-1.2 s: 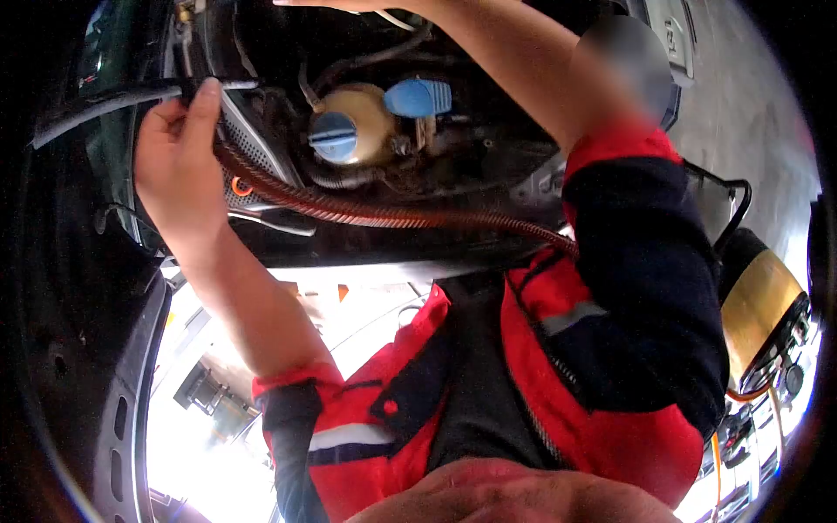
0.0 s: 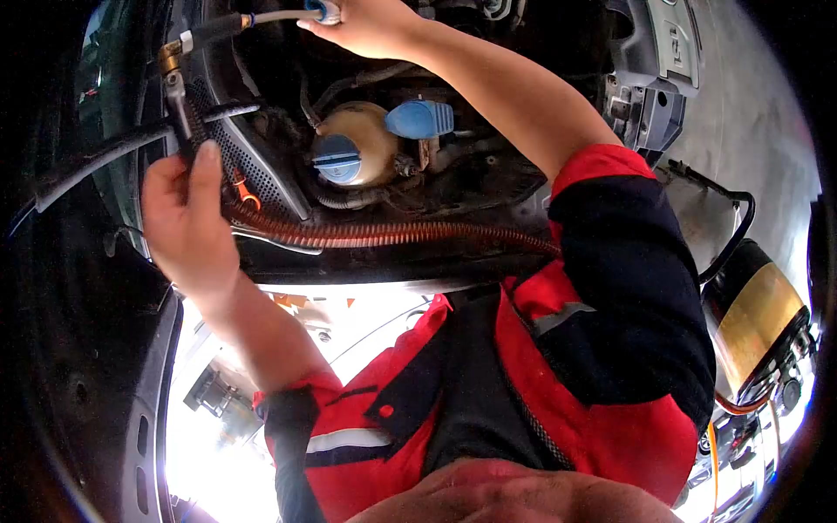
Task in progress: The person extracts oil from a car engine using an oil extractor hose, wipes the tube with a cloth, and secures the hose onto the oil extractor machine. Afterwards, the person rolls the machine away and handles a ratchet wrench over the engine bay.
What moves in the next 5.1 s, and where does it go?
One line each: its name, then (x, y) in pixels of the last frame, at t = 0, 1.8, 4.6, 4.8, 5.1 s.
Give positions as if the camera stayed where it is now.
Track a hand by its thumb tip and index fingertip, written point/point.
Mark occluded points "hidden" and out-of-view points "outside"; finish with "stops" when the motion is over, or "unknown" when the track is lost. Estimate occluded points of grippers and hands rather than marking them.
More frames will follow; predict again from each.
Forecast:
brown ribbed extractor hose: (360, 235) (412, 200) hidden hidden (442, 196)
thin translucent suction tube: (281, 16) (409, 34) hidden hidden (408, 39)
white and blue cloth: (322, 12) (356, 33) hidden hidden (561, 110)
left hand: (203, 151)/(202, 161) (323, 90)/(306, 99) unknown
right hand: (302, 28)/(329, 34) (319, 1)/(351, 17) unknown

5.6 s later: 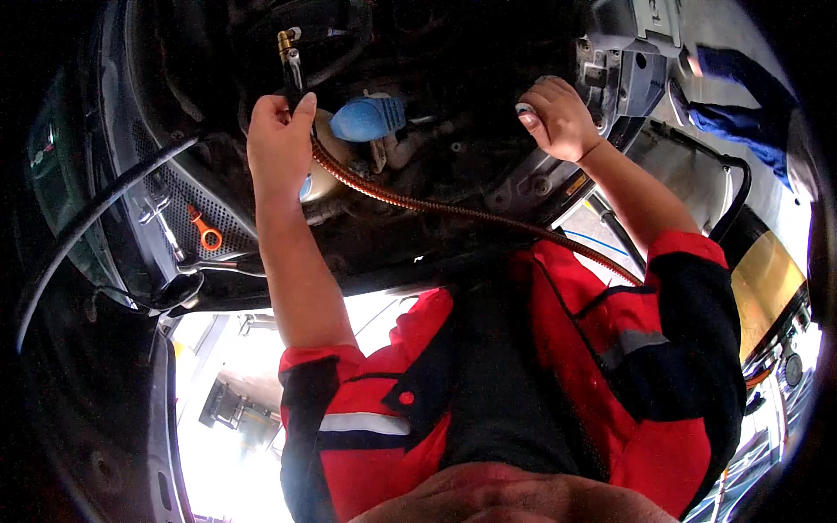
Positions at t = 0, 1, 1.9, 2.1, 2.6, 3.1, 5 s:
brown ribbed extractor hose: (412, 204) (427, 207) (425, 208) (423, 206) (421, 208) (422, 212) (350, 312)
thin translucent suction tube: (337, 31) (343, 32) (342, 33) (343, 33) (340, 35) (341, 39) (301, 76)
white and blue cloth: (524, 111) (525, 108) (524, 108) (525, 108) (523, 107) (523, 106) (195, 98)
left hand: (310, 95)/(290, 108) (310, 93)/(293, 105) (312, 95)/(297, 107) (312, 96)/(296, 107) (314, 98)/(298, 109) (317, 104)/(297, 116) (186, 215)/(178, 217)
right hand: (519, 114)/(524, 104) (519, 113)/(525, 104) (519, 113)/(525, 101) (519, 113)/(525, 101) (520, 112)/(524, 102) (521, 110)/(523, 98) (127, 15)/(180, 68)

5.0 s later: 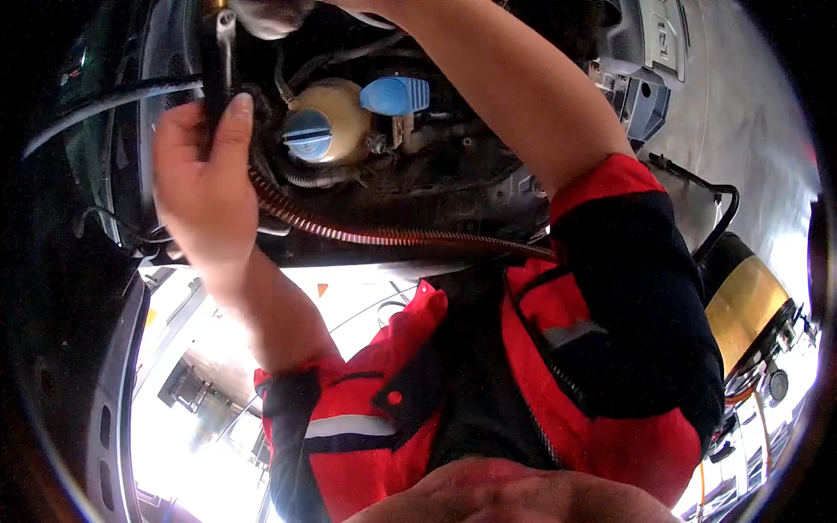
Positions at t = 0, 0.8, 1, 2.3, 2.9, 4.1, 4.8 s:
brown ribbed extractor hose: (360, 237) (353, 242) (361, 198) (322, 317) (342, 364) (523, 314) (568, 377)
thin translucent suction tube: (373, 21) outside outside (180, 44) (128, 78) (603, 383) (598, 413)
white and blue cloth: (272, 17) (360, 23) (362, 20) (357, 17) outside (649, 449) (672, 373)
left hand: (236, 101)/(222, 107) (223, 128)/(213, 138) (250, 109)/(242, 121) (189, 333)/(176, 316) (224, 415)/(201, 391) (400, 264)/(427, 218) (483, 509)/(495, 504)
right hand: outside outside/(359, 11) outside/(360, 18) (366, 24)/(365, 17) (344, 10)/(346, 8) (638, 452)/(652, 449) (670, 374)/(676, 365)

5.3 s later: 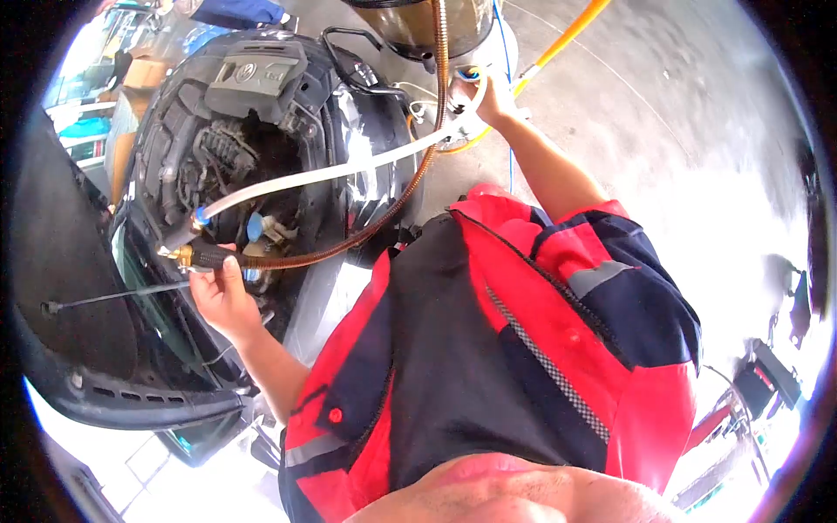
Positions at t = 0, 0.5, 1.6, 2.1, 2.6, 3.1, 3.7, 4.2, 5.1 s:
brown ribbed extractor hose: (390, 220) (383, 198) (445, 163) (444, 162) (446, 144) (429, 75) (424, 79) outside outside
thin translucent suction tube: (353, 166) (340, 112) (433, 91) (447, 100) (457, 98) (472, 94) (440, 90) (421, 88) (433, 92)
white and blue cloth: (467, 76) (470, 76) (461, 92) (455, 89) (490, 49) (503, 62) (518, 64) (524, 69) (541, 59)
left hand: (225, 256)/(214, 251) (220, 235)/(211, 235) (401, 122)/(379, 112) (430, 111)/(420, 99) (452, 100)/(448, 90) (387, 104)/(362, 81) (368, 123)/(367, 115) outside outside
right hand: (461, 84)/(461, 75) (472, 82)/(461, 63) (466, 96)/(467, 93) (457, 99)/(456, 92) (494, 90)/(472, 69) (513, 71)/(502, 54) (512, 70)/(510, 47) (510, 78)/(516, 57) (528, 66)/(531, 61)

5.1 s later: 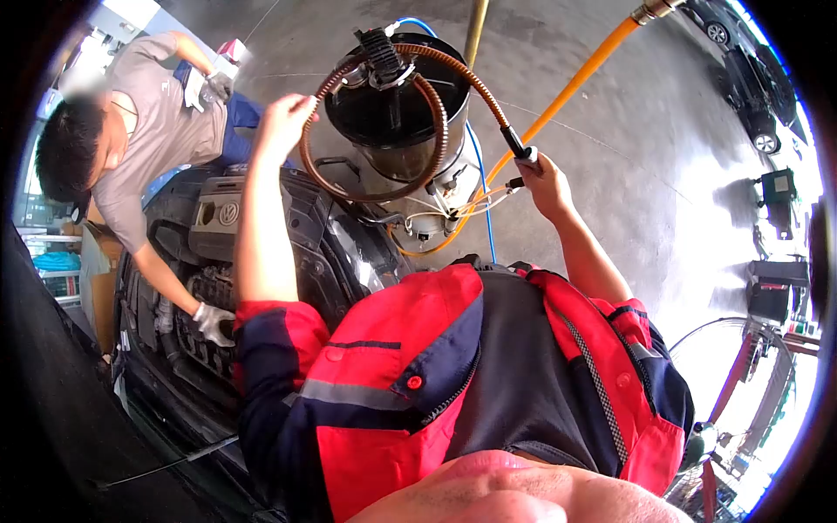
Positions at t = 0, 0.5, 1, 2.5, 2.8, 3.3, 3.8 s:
brown ribbed extractor hose: (327, 85) (320, 91) (343, 188) stops
white and blue cloth: (530, 157) (556, 152) (574, 191) (327, 234) (335, 238) (346, 248) (374, 267)
left hand: (315, 100)/(315, 108) (333, 40)/(340, 35) (351, 35)/(373, 29) (343, 240)/(325, 212) (325, 234)/(319, 227) (338, 242)/(328, 246) (363, 266)/(360, 272)
right hand: (522, 167)/(521, 161) (546, 150)/(538, 153) (566, 189)/(560, 189) (349, 238)/(337, 221) (390, 229)/(355, 183) (589, 76)/(594, 76) outside

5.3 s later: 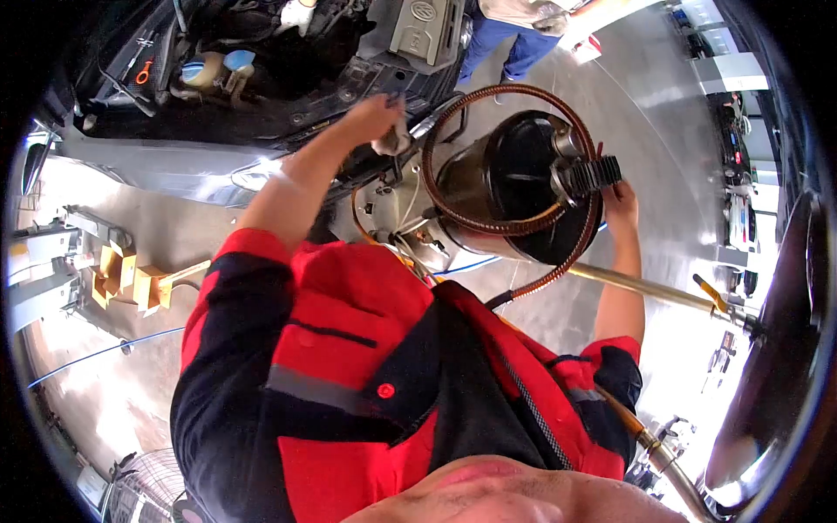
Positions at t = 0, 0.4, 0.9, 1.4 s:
white and blue cloth: (392, 133) (418, 110) (417, 118) (413, 121)
thin blue air hose: (471, 267) (467, 264) (466, 265) (593, 264)
left hand: (398, 110)/(388, 110) (426, 120)/(410, 113) (421, 125)/(410, 116) (416, 124)/(409, 110)
right hand: (601, 181)/(599, 166) (596, 184)/(596, 171) (598, 187)/(597, 173) (627, 225)/(626, 217)

